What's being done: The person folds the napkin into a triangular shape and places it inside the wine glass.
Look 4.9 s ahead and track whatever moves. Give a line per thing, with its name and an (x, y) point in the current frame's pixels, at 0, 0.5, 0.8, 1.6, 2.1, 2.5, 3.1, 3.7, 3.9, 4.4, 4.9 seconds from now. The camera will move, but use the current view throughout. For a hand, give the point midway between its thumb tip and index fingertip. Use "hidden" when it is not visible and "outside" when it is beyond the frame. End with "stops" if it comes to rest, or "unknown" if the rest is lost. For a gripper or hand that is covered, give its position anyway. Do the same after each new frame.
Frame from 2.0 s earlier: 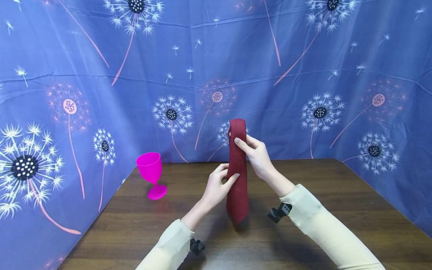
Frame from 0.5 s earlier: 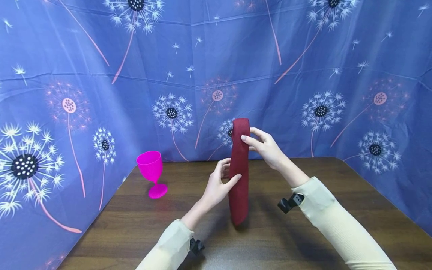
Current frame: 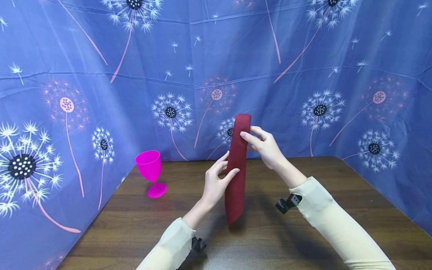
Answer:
dark red cloth napkin: (238, 167) (237, 169) (237, 170) (240, 171) (236, 169) (235, 169) (236, 168) (237, 168) (237, 168) (243, 167) (251, 166)
left hand: (241, 168) (240, 170) (240, 171) (242, 170) (239, 166) (238, 168) (237, 169) (238, 169) (233, 170) (210, 164) (185, 163)
right hand: (246, 131) (242, 134) (243, 134) (249, 134) (240, 146) (237, 153) (237, 155) (239, 153) (239, 152) (246, 151) (255, 149)

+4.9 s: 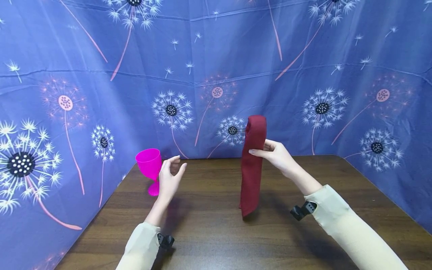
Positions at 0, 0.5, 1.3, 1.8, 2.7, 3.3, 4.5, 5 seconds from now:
dark red cloth napkin: (252, 165) (258, 164) (262, 164) (264, 164) (265, 165) (263, 167) (265, 168) (270, 167)
pink plastic wine glass: (151, 170) (151, 170) (151, 170) (152, 170) (166, 172) (179, 175) (200, 176) (208, 179)
left hand: (185, 161) (154, 160) (143, 165) (151, 165) (167, 167) (180, 171) (202, 173) (211, 176)
right hand: (255, 148) (261, 147) (266, 148) (268, 148) (270, 150) (268, 152) (270, 153) (273, 149)

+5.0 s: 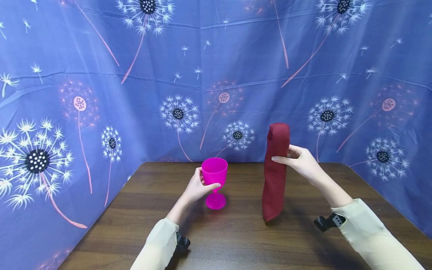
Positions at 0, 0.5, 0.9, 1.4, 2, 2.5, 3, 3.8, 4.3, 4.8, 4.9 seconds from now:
dark red cloth napkin: (275, 171) (277, 169) (280, 169) (281, 170) (277, 166) (264, 158) (258, 156) (253, 160) (261, 163) stops
pink plastic wine glass: (215, 181) (226, 183) (229, 184) (235, 184) stops
left hand: (216, 178) (228, 181) (231, 181) (237, 182) stops
right hand: (279, 154) (280, 154) (280, 153) (278, 155) (271, 157) (262, 155) (257, 155) (253, 159) (255, 162) (259, 165) (261, 165)

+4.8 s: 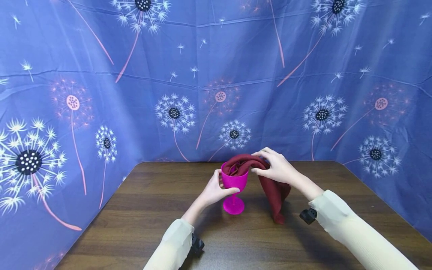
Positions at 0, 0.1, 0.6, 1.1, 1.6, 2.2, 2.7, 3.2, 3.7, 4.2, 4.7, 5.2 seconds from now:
dark red cloth napkin: (257, 164) (258, 164) (257, 163) (255, 157) (249, 157) (247, 162) (247, 161) (248, 162) (248, 162) (249, 163) stops
left hand: (237, 182) (237, 182) (237, 182) (237, 182) (237, 182) (237, 181) (237, 182) (235, 177) (234, 158) (249, 153) stops
right hand: (256, 164) (258, 164) (265, 163) (264, 154) (256, 154) (252, 161) (255, 160) (261, 166) (263, 170) (261, 171) stops

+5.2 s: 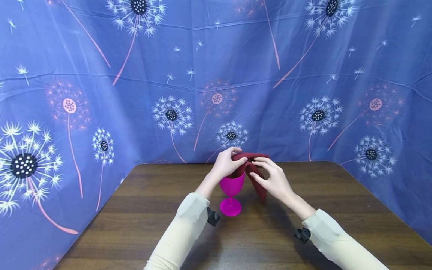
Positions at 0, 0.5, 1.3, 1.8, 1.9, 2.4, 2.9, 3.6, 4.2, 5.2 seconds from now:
dark red cloth napkin: (248, 163) (243, 161) (242, 160) (242, 161) (242, 161) (239, 162) (237, 163) (234, 164) (232, 164) (228, 167)
left hand: (248, 155) (246, 151) (239, 150) (236, 145) (235, 144) (233, 144) (229, 143) (217, 143) (213, 143) (202, 148)

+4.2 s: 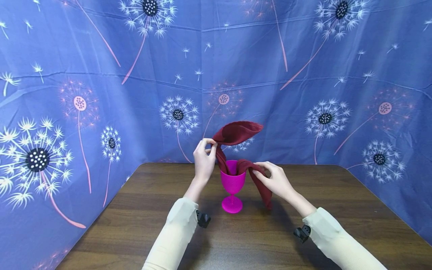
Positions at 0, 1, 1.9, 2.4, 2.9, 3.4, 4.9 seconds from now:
left hand: (220, 143) (209, 148) (210, 149) (207, 152) stops
right hand: (259, 170) (258, 171) (258, 170) (258, 170) (260, 163) (257, 160) (255, 164)

